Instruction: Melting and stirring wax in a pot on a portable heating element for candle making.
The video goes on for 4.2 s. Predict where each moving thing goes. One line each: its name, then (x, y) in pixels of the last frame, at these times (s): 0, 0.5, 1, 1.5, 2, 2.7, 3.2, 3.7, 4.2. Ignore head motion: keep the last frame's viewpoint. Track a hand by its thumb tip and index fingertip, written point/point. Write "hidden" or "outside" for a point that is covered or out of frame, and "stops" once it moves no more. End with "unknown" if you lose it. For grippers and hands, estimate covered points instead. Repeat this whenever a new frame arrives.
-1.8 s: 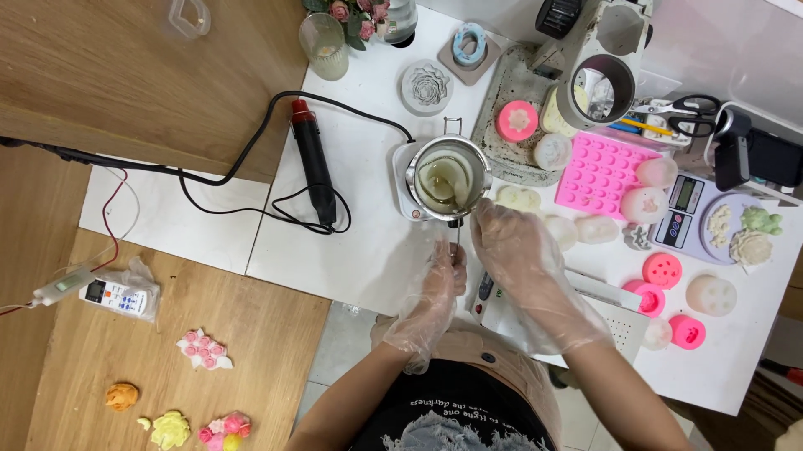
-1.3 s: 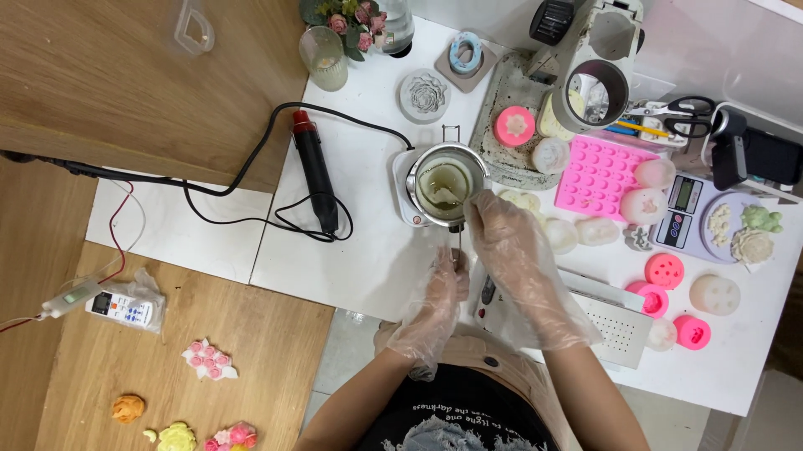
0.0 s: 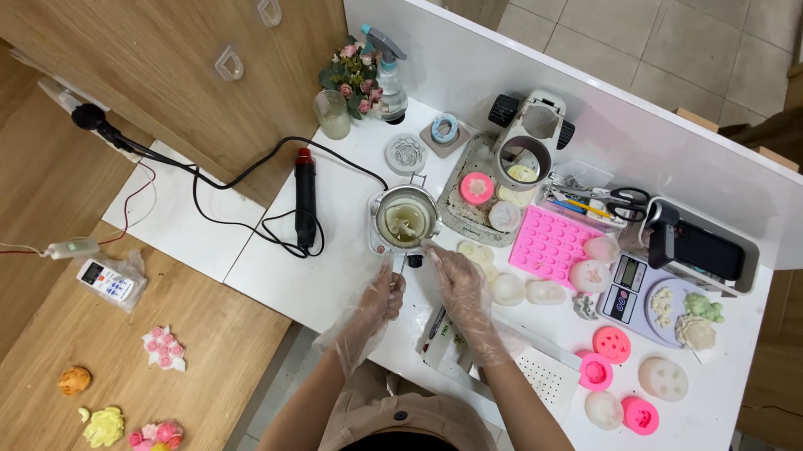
thin gold stirring spoon: (418, 238) (413, 237) (398, 208) (402, 213) (401, 214) hidden hidden hidden (405, 210)
left hand: (385, 263)/(399, 288) (390, 263)/(401, 286) (377, 252)/(382, 284) stops
right hand: (435, 257)/(431, 247) (433, 250)/(429, 242) (412, 212)/(418, 211) (414, 207)/(418, 220) (399, 222)/(411, 226) (394, 203)/(400, 205) (410, 202)/(411, 207) (405, 207)/(408, 215) (412, 210)/(420, 220)

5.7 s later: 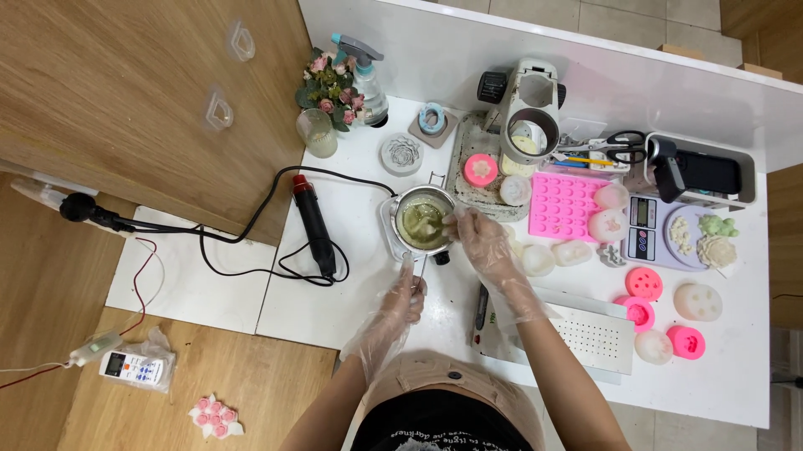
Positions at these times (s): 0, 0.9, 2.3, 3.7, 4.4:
right hand: (459, 210)/(452, 225) (456, 214)/(455, 227) (439, 220)/(452, 231) (448, 203)/(445, 217) (430, 181)/(429, 200)

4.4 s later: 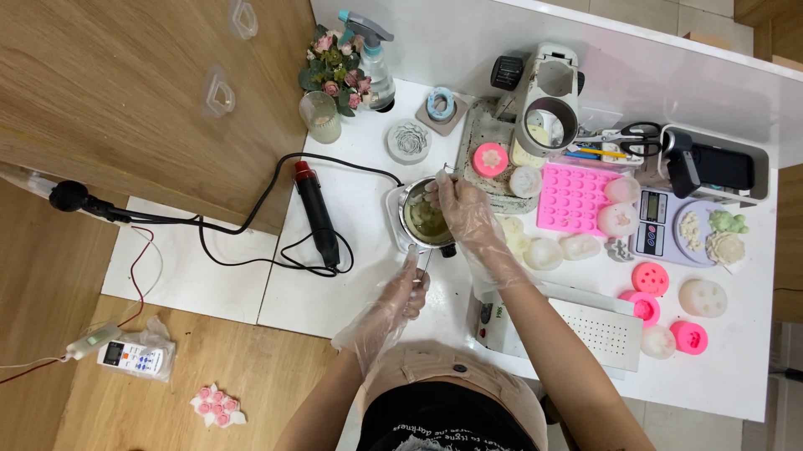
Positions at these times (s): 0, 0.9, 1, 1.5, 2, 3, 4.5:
left hand: (411, 249)/(422, 288) (411, 251)/(422, 287) (411, 252)/(422, 288) (412, 257)/(425, 290) (416, 266)/(430, 293) (416, 262)/(429, 293) (414, 259)/(426, 294)
right hand: (439, 173)/(436, 192) (442, 172)/(433, 200) (441, 174)/(433, 202) (429, 180)/(429, 210) (417, 197)/(429, 218) (421, 187)/(421, 211) (429, 207)/(438, 228)

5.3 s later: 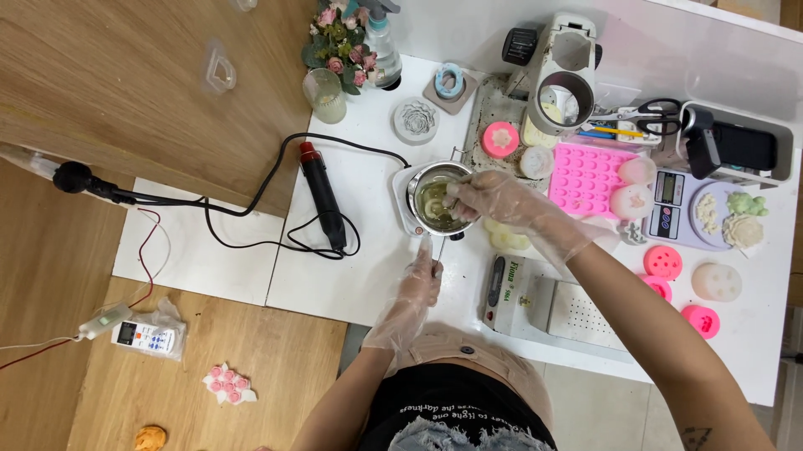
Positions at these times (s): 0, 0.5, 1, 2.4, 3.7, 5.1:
thin gold stirring spoon: (448, 204) (456, 211) (458, 186) hidden (464, 185) (461, 204)
right hand: (450, 196)/(458, 211) (469, 177)/(471, 200) (458, 173)/(466, 182) (441, 169)/(445, 169) (482, 196)/(475, 184) (469, 209)/(473, 204)

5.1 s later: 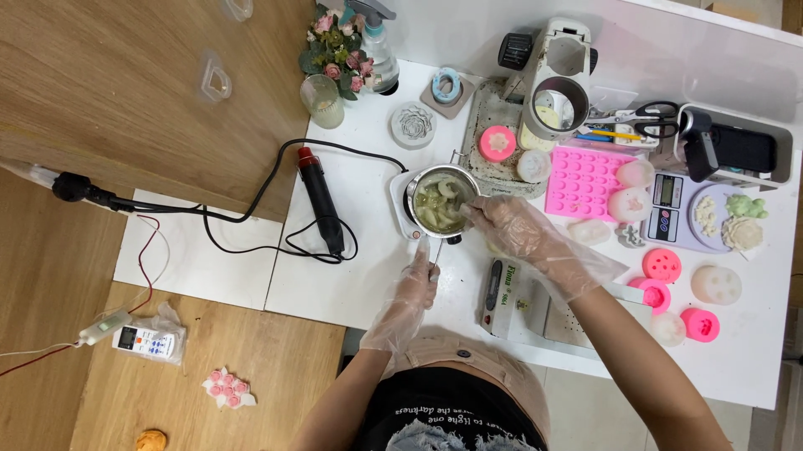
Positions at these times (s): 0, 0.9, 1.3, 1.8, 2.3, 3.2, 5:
thin gold stirring spoon: (458, 208) (470, 193) (463, 218) (464, 191) (439, 192) (470, 212) (475, 207)
left hand: (421, 241)/(433, 278) (422, 244)/(437, 278) (420, 245)/(431, 278) (420, 237)/(425, 280) (416, 238)/(423, 281) (416, 244)/(424, 262) (436, 395)/(435, 331)
right hand: (465, 214)/(470, 208) (483, 190)/(482, 200) (482, 203)/(476, 212) (477, 186)/(468, 190) (476, 179)/(464, 188) (485, 202)/(478, 207) (500, 213)/(488, 204)

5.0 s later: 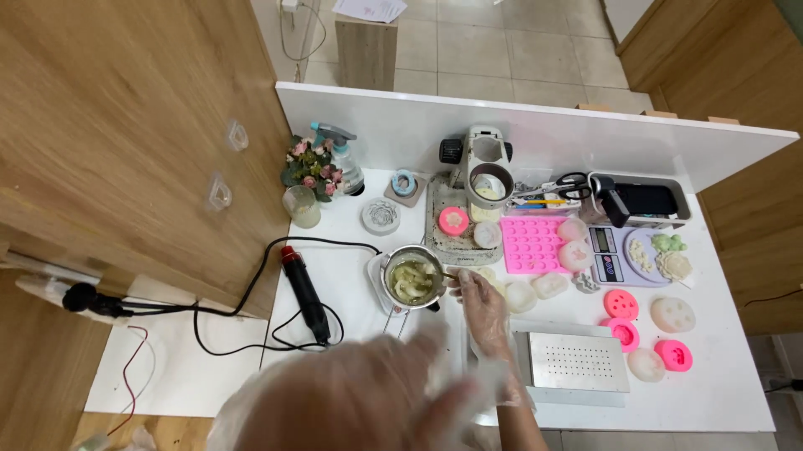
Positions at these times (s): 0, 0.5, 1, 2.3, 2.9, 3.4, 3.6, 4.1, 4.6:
thin gold stirring spoon: (442, 274) (433, 283) (445, 297) (439, 303) (443, 311) (439, 297) (437, 302) (444, 316) (440, 306)
left hand: (424, 412)/(415, 362) (378, 316)/(385, 332) (398, 310)/(408, 339) (400, 310)/(411, 342) stops
right hand: (463, 275)/(452, 270) (453, 281)/(442, 275) (448, 304)/(459, 315) (447, 319)/(441, 331) (453, 333)/(448, 352) (451, 313)/(450, 311) (449, 313)/(449, 309) (455, 342)/(448, 344) (457, 325)/(457, 314)

